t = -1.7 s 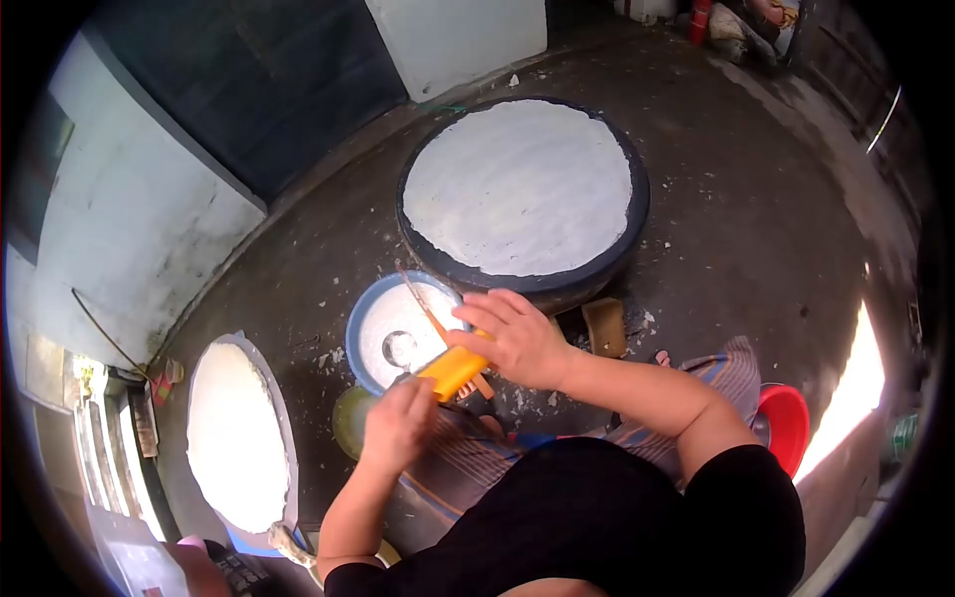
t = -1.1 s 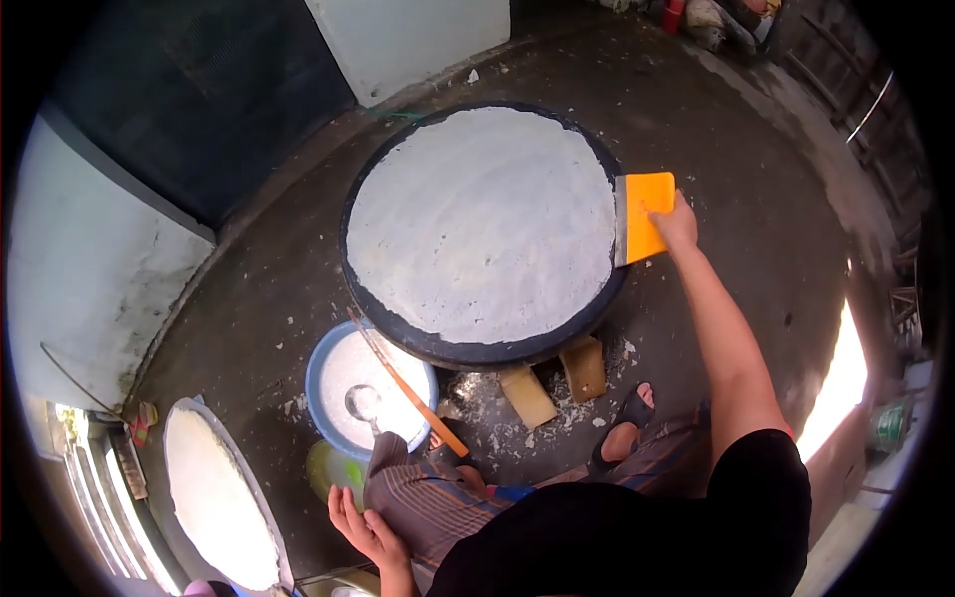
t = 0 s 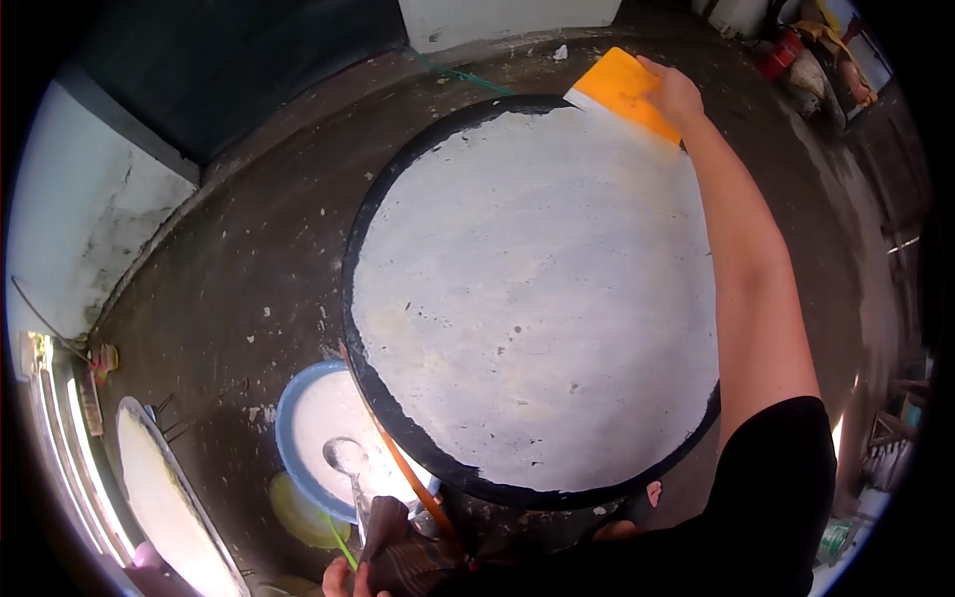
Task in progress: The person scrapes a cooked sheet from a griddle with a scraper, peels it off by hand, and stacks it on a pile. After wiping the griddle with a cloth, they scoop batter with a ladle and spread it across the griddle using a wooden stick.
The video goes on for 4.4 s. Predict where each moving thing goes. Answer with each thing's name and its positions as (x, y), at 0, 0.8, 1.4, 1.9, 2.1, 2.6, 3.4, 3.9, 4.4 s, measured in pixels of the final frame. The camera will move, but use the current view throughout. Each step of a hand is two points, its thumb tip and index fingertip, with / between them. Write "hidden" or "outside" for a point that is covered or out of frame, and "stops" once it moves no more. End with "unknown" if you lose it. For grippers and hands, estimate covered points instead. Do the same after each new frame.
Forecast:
orange scraper: (624, 96) (517, 566) (762, 365) (703, 460) (573, 575) (569, 594) outside outside outside
thin white cooked sheet: (537, 298) (570, 293) (579, 323) (579, 323) (579, 323) (585, 323) (679, 292) (581, 356) (512, 290)
left hand: (380, 592)/(360, 565) outside outside outside outside (522, 510)/(543, 497) (689, 501)/(702, 494) (490, 537)/(474, 505) (314, 332)/(308, 329)
right hand: (647, 94)/(643, 59) (478, 565)/(481, 556) (772, 371)/(785, 359) (710, 467)/(730, 455) (594, 577)/(615, 561) (596, 596)/(599, 589) outside outside outside

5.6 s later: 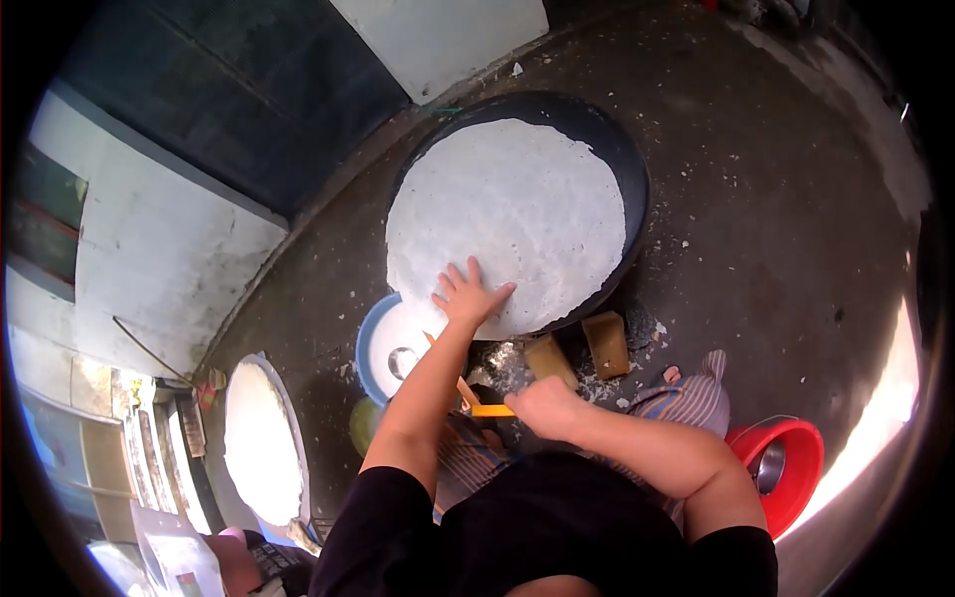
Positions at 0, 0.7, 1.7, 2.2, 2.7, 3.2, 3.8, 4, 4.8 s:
orange scraper: (492, 409) (494, 405) (528, 396) (588, 397) (598, 376) (323, 326) (316, 435) (349, 387) (393, 347)
thin white cooked sheet: (504, 227) (517, 219) (516, 227) (503, 211) (453, 272) (270, 277) (259, 446) (263, 448) (257, 455)
left hand: (503, 279)/(465, 260) (527, 258)/(539, 246) (508, 344)/(515, 295) (481, 292)/(486, 284) (384, 331)/(386, 324) (194, 322)/(194, 310) (274, 514)/(268, 505) (276, 514)/(272, 506) (285, 482)/(272, 469)
right hand: (528, 413)/(523, 406) (526, 407)/(524, 402) (560, 396)/(559, 381) (585, 346)/(602, 317) (619, 319)/(609, 304) (258, 274)/(250, 268) (279, 414)/(250, 400) (304, 360)/(288, 338) (349, 320)/(349, 304)

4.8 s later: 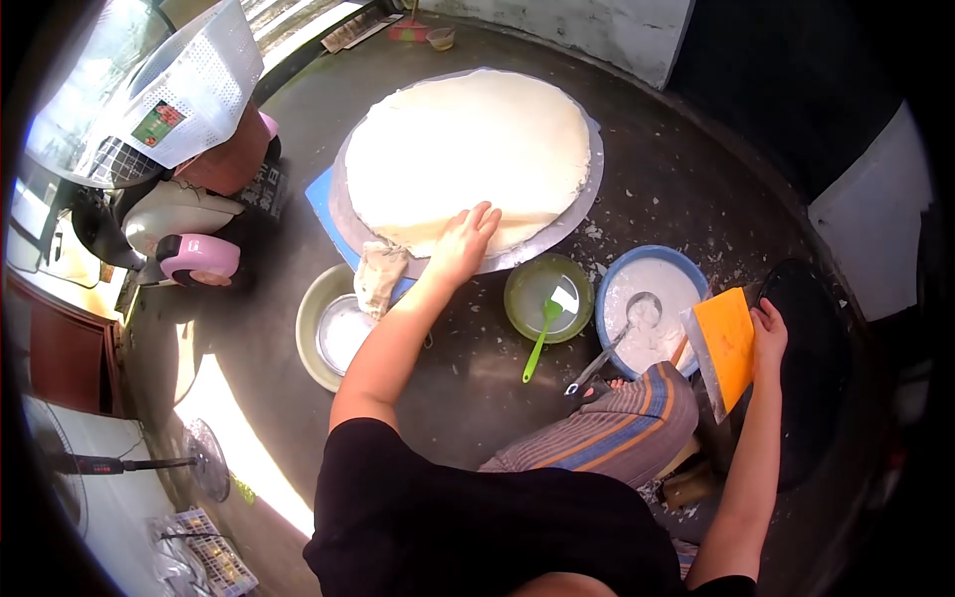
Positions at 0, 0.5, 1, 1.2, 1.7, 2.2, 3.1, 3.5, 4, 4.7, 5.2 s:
orange scraper: (721, 351) (730, 348) (700, 305) (690, 297) (624, 226) (520, 171) stops
long wooden spreading stick: (680, 351) (680, 351) hidden hidden hidden (692, 331) (781, 306) (822, 343) (808, 388) (801, 457) (673, 322)
green plastic brush: (540, 339) (540, 339) (540, 339) (540, 339) (540, 339) (540, 339) (558, 327) (558, 326) (555, 327) (557, 325) (543, 323)
left hand: (482, 237)/(496, 212) (477, 218)/(493, 189) (487, 250)/(495, 229) (489, 247)/(495, 227) (607, 272)/(610, 266) (502, 190)/(505, 186) (568, 359)/(570, 349) (571, 363)/(572, 354) (560, 368)/(563, 360) (566, 362)/(569, 354) (540, 357)/(536, 329)
right hand: (755, 312)/(760, 300) (758, 319)/(760, 310) (729, 286)/(708, 295) (719, 282)/(698, 289) (658, 248)/(644, 236) (674, 380)/(687, 375) (785, 374)/(791, 348) (800, 400)/(812, 375) (781, 443)/(794, 429) (758, 492)/(771, 488) (706, 367)/(706, 347)

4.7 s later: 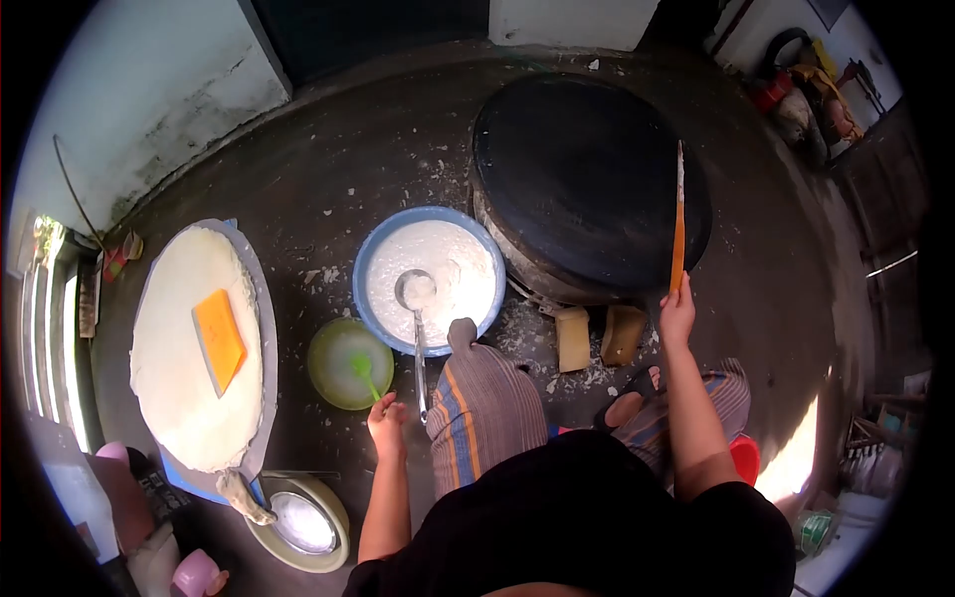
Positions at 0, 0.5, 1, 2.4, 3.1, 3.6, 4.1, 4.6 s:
long wooden spreading stick: (679, 227) (414, 307) (386, 350) (441, 260) (445, 268) stops
beige cloth: (243, 497) (243, 497) (243, 497) (243, 497) (237, 488) (424, 470) (701, 540) outside
left hand: (395, 406)/(393, 395) (391, 408)/(365, 396) (385, 413)/(391, 414) (377, 403)/(366, 406) (251, 498)/(235, 503) (332, 505)/(359, 472) (624, 558)/(641, 524) outside
right hand: (675, 291)/(684, 273) (469, 310)/(452, 293) (413, 341)/(404, 330) (500, 293)/(496, 295) (551, 350)/(545, 344) (577, 483)/(529, 437) (782, 535)/(740, 538) unknown

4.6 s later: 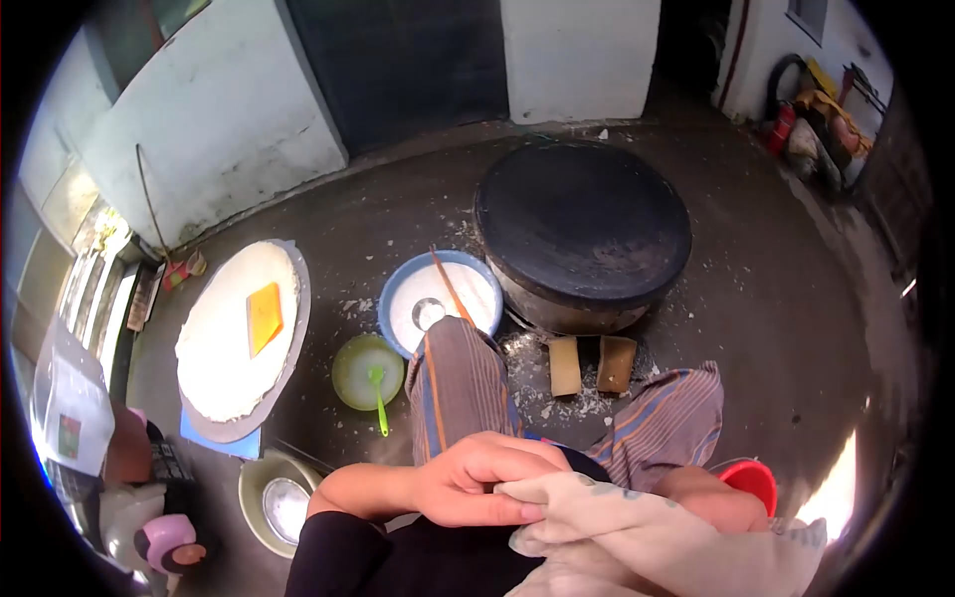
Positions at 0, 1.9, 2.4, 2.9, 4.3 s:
beige cloth: (657, 545) hidden (614, 563) (558, 538) (238, 430)

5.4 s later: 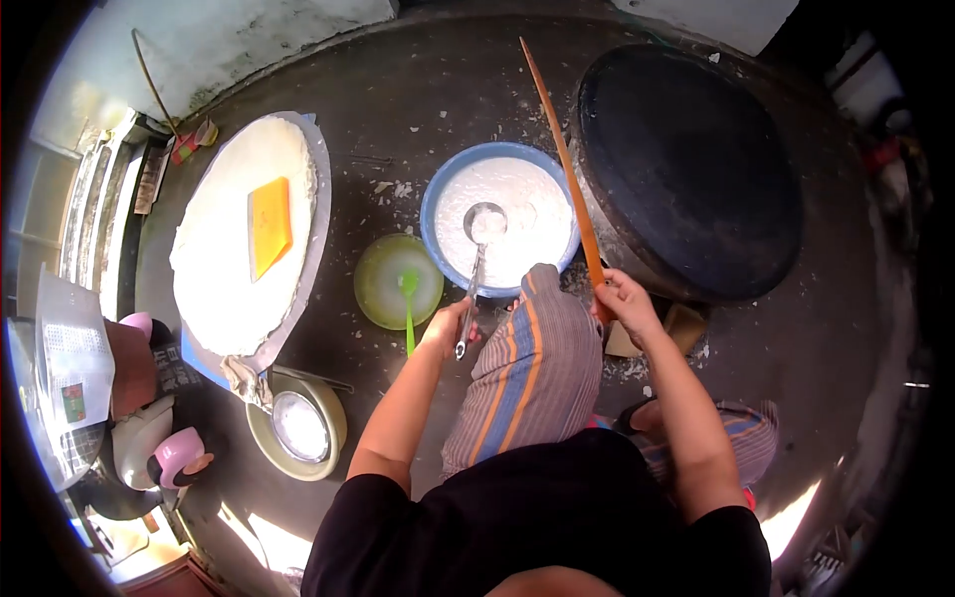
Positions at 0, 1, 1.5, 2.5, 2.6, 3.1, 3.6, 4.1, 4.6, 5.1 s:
long wooden spreading stick: (569, 176) (631, 236) (635, 240) (631, 233) (628, 230) (619, 202) (695, 224) (683, 165) (675, 164) (657, 135)
metal ladle: (477, 269) (472, 262) (468, 250) (475, 260) (501, 264) (490, 226) (556, 92) (616, 98) (617, 102) (640, 28)
left hand: (467, 299)/(475, 309) (457, 300)/(452, 303) (458, 298)/(454, 299) (458, 299)/(451, 302) (482, 298)/(479, 306) (452, 284)/(472, 284) (529, 159)/(547, 166) (617, 139)/(624, 142) (621, 142)/(622, 134) (633, 46)/(659, 49)
right hand: (598, 290)/(594, 282) (690, 347)/(683, 349) (693, 350)/(685, 350) (689, 344)/(680, 347) (688, 342)/(679, 344) (694, 332)/(687, 320) (736, 329)/(740, 303) (736, 244)/(736, 210) (728, 232)/(727, 203) (720, 206)/(714, 175)

